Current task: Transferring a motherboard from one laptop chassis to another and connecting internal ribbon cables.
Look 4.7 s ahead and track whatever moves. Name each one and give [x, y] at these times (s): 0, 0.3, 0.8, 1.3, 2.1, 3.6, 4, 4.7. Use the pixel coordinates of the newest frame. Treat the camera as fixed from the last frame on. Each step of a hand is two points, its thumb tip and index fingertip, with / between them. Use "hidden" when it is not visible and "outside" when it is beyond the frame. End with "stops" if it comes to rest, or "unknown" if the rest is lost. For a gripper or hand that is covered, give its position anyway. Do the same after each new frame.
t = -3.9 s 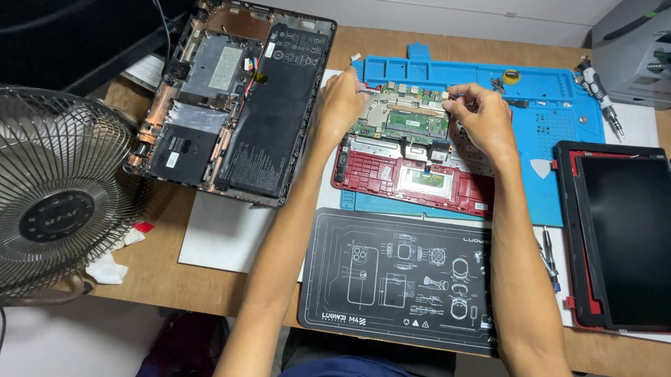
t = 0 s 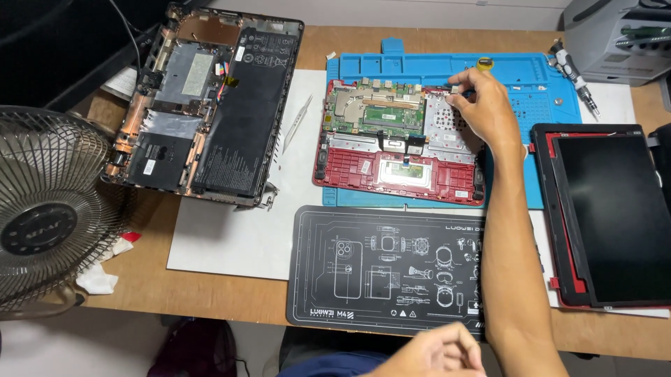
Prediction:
right hand: [450, 96]/[449, 85] [444, 98]/[448, 85] [412, 94]/[413, 80] [338, 139]/[334, 127] [346, 151]/[336, 135] stops

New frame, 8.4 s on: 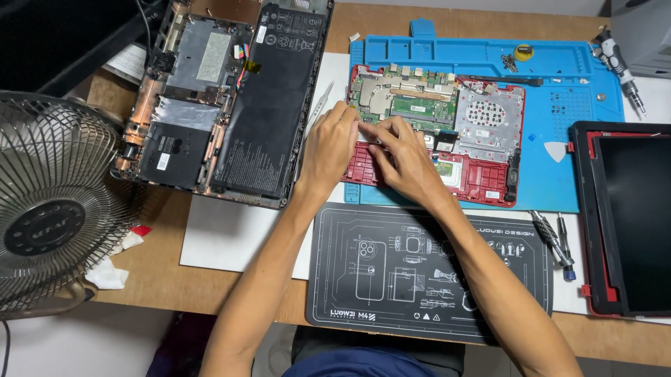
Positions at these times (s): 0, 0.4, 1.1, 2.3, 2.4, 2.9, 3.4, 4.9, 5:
left hand: [354, 124]/[359, 122] [354, 123]/[359, 122] [355, 122]/[360, 120] [354, 122]/[359, 121] [354, 122]/[359, 120] [351, 122]/[359, 122] [354, 123]/[361, 122] [353, 123]/[353, 111] [356, 122]/[352, 109]
right hand: [372, 149]/[362, 128] [373, 149]/[362, 127] [374, 148]/[363, 126] [374, 150]/[361, 127] [374, 150]/[362, 127] [373, 150]/[362, 127] [372, 149]/[363, 127] [459, 118]/[456, 103] [504, 107]/[511, 93]

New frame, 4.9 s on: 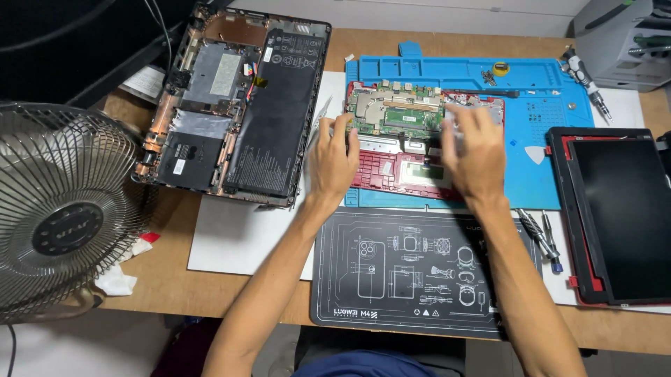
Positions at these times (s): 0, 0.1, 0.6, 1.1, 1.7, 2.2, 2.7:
left hand: [351, 132]/[351, 122] [354, 131]/[350, 120] [352, 127]/[349, 120] [343, 127]/[343, 136] [351, 129]/[348, 135] stops
right hand: [446, 125]/[443, 112] [485, 114]/[491, 101] [500, 115]/[508, 112] [512, 116]/[508, 113] [488, 123]/[496, 115] [402, 159]/[399, 148] [409, 154]/[404, 149]

